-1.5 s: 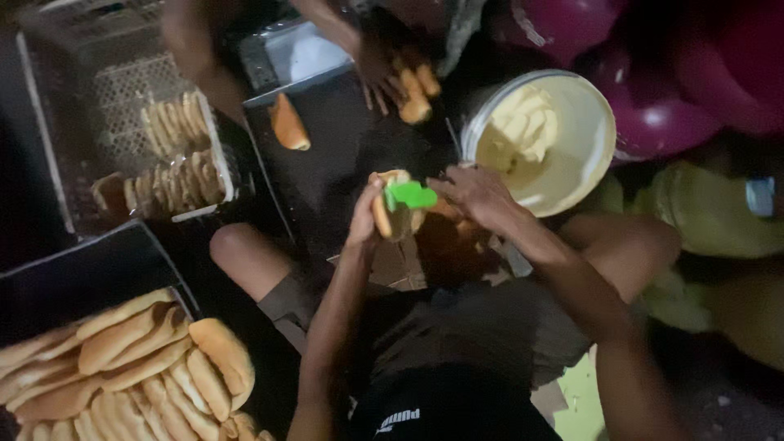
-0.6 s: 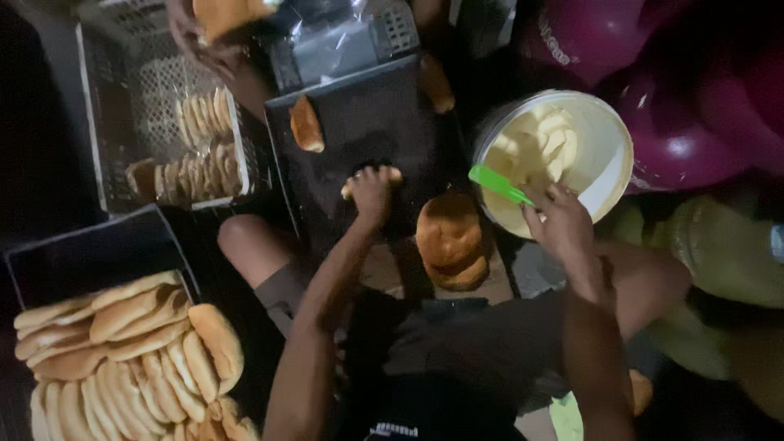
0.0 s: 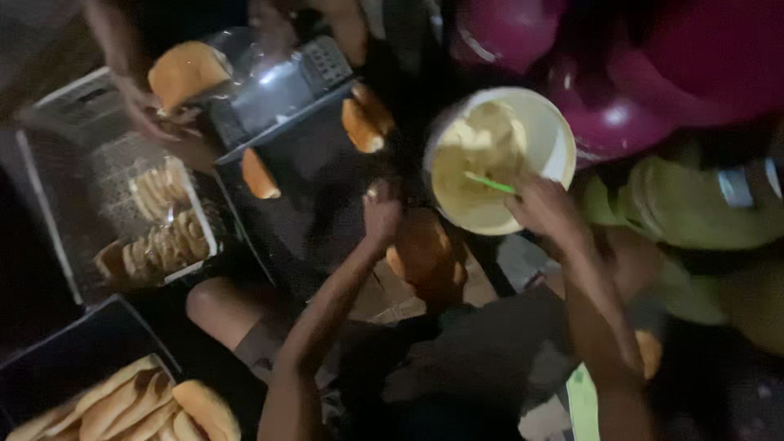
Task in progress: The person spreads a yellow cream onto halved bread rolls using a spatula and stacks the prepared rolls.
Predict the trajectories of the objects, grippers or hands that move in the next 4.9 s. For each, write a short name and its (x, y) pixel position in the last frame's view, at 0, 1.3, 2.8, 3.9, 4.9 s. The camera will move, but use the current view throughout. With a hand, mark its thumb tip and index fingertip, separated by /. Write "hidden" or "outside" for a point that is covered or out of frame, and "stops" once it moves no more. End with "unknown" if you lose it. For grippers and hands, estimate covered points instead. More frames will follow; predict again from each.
green spatula: (490, 183) (377, 212) (503, 181) (479, 197) (421, 200)
halved bread roll: (419, 243) (361, 231) (356, 125) stops
halved bread roll: (439, 282) (439, 282) (439, 282) (377, 231) (319, 212)
left hand: (397, 204)/(395, 184) (328, 209)/(366, 200) (385, 195)/(381, 176) (396, 226)/(389, 213) (329, 205)/(334, 194)
right hand: (504, 198)/(510, 187) (422, 213)/(398, 201) (513, 198)/(506, 171) (507, 203)/(496, 195) (461, 209)/(448, 193)

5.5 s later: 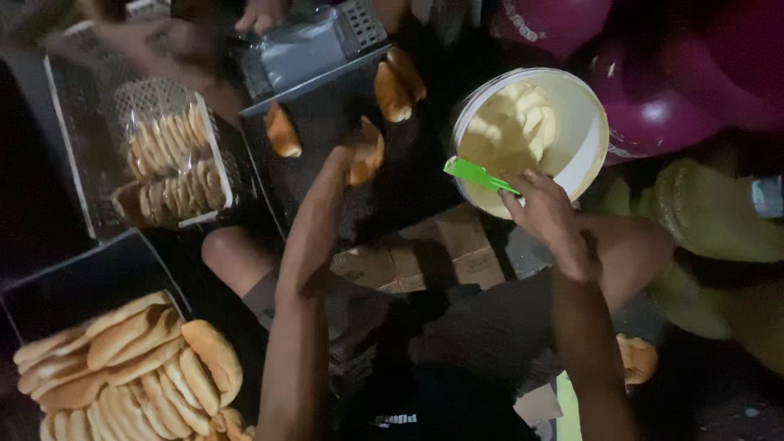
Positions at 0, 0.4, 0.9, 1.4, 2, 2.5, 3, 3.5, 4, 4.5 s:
green spatula: (478, 175) (519, 158) hidden hidden hidden (513, 173) stops
halved bread roll: (364, 152) (370, 113) (370, 113) hidden hidden hidden hidden hidden hidden hidden
stack of bread rolls: (135, 343) (135, 343) (135, 343) (135, 343) (140, 329) (276, 307) (385, 254) (380, 260) stops
stack of bread rolls: (56, 367) (56, 367) (56, 367) (56, 367) (56, 367) (56, 367) (56, 367) (74, 374) (133, 377) (445, 239)
left hand: (374, 163)/(367, 161) (408, 248)/(405, 226) (318, 328)/(301, 302) (181, 386)/(111, 402) (140, 306)/(78, 363) (289, 350)/(210, 319) (44, 332)/outside (70, 332)/(43, 405) (155, 392)/(114, 351) (437, 275)/(404, 233)
right hand: (504, 192)/(504, 172) (548, 186)/(556, 157) (531, 158)/(540, 158) (530, 176)/(542, 163) (405, 221)/(401, 190) (341, 288)/(299, 245) (380, 254)/(389, 231) (398, 266)/(401, 219) (372, 288)/(353, 230) (461, 238)/(447, 188)

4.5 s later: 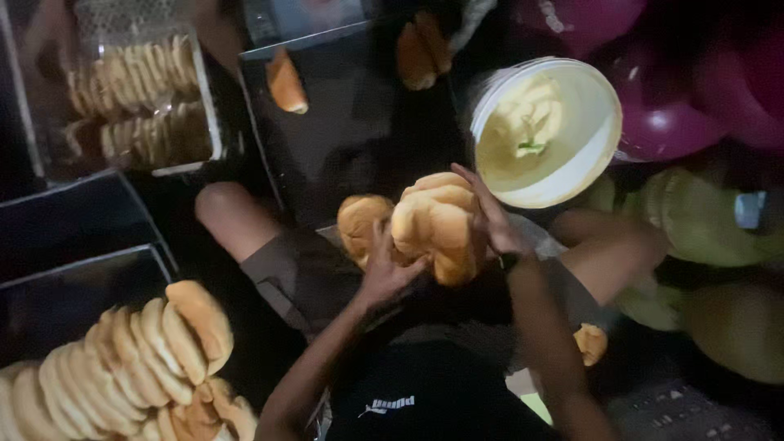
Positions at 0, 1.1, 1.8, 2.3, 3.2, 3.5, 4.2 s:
stack of bread rolls: hidden outside outside outside (305, 259) (346, 250) (348, 267)
left hand: (430, 259)/(402, 212) outside outside outside (340, 299)/(339, 276) (373, 317)/(365, 277) outside
right hand: (468, 222)/(455, 171) (355, 280)/(323, 231) (369, 245)/(344, 207) (376, 239)/(353, 199) (332, 235)/(305, 201) (356, 250)/(337, 211) (349, 263)/(318, 208)

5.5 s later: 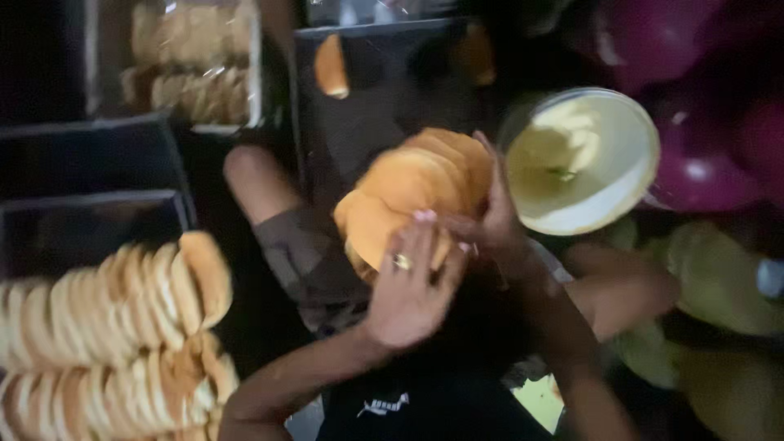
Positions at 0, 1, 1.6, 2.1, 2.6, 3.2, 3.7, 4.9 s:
stack of bread rolls: (410, 202) (469, 250) (462, 257) (453, 258) (457, 255) (461, 259) (468, 263) (445, 254)
stack of bread rolls: outside outside outside outside outside (379, 244) (374, 262) (374, 262)
stack of bread rolls: outside outside outside outside hidden hidden hidden (185, 335)
left hand: (454, 282)/(464, 244) (380, 268)/(346, 216) (58, 395)/outside outside (25, 399)/outside (394, 262)/(372, 226) (300, 286)/(241, 261) (209, 368)/(130, 337)
right hand: (447, 223)/(481, 143) (461, 245)/(448, 200) (450, 252)/(444, 213) (444, 255)/(440, 210) (448, 251)/(447, 199) (450, 255)/(449, 200) (450, 257)/(450, 204) (438, 250)/(441, 183)

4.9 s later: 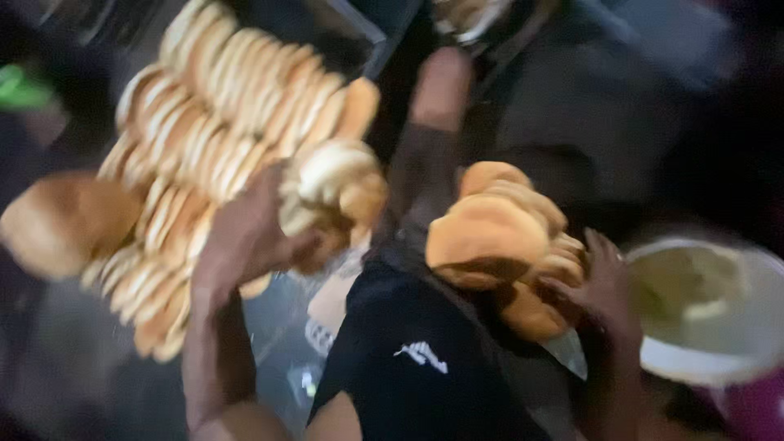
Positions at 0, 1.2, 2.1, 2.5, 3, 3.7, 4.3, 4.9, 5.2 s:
green spatula: hidden hidden hidden (710, 327) (710, 327) (710, 327) (698, 327) (686, 326) (680, 325)
stack of bread rolls: (331, 196) (562, 330) (548, 333) (557, 330) (573, 323) (538, 347) stops
stack of bread rolls: (67, 223) (67, 223) (84, 250) (363, 258) (497, 262) (532, 333) (532, 337) (491, 289) (491, 289)
halved bread roll: hidden hidden hidden hidden hidden hidden (620, 368) (605, 200) (604, 162)
left hand: (318, 234)/(283, 165) (259, 166)/(197, 145) (394, 160)/(365, 98) (454, 155)/(435, 115) (436, 277)/(431, 245) (505, 330)/(541, 288) (496, 349)/(598, 294) (568, 201)/(582, 179) (603, 105)/(629, 146)
right hand: (539, 286)/(588, 231) (569, 334)/(609, 298) (563, 332)/(597, 294) (563, 328)/(607, 291) (573, 320)/(615, 287) (522, 329)/(553, 288) (671, 320)/(693, 322) (651, 316)/(653, 323) (680, 351)/(679, 345)

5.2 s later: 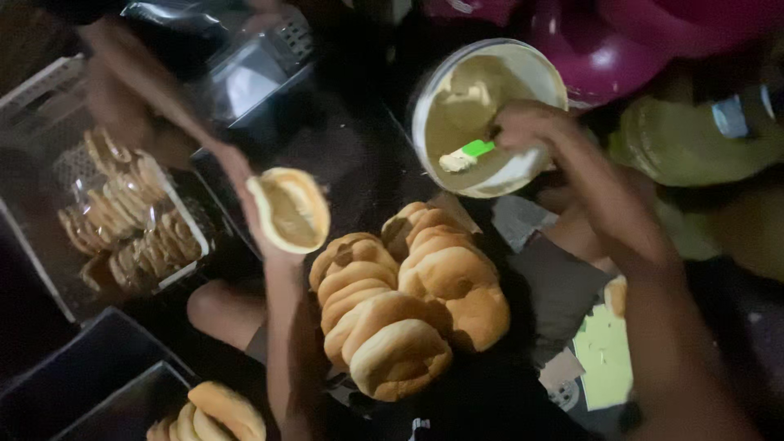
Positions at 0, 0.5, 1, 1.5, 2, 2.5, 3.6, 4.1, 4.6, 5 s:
green spatula: (472, 151) (335, 200) (353, 214) (445, 137) (453, 141) (470, 127) (420, 169) (348, 202) (416, 144) (444, 131)
halved bread roll: (290, 211) (317, 216) (304, 198) (271, 165) (311, 139) (310, 138) (310, 138) (310, 138) hidden hidden
halved bread roll: (399, 360) (399, 360) (399, 360) (399, 360) (399, 360) (404, 379) (332, 217) (333, 206) (284, 174) (313, 177)
left hand: (245, 192)/(290, 176) (289, 186)/(320, 179) (307, 186)/(316, 174) (289, 166)/(262, 151) (324, 177)/(303, 161) (365, 374)/(361, 359) (283, 191)/(331, 177) (305, 186)/(330, 177) (292, 174)/(285, 162) (324, 173)/(313, 164)
right hand: (499, 149)/(496, 145) (383, 187)/(355, 180) (410, 202)/(374, 185) (478, 153)/(466, 130) (482, 154)/(474, 135) (504, 136)/(501, 127) (450, 178)/(440, 162) (399, 186)/(366, 173) (452, 160)/(442, 133) (478, 145)/(469, 123)

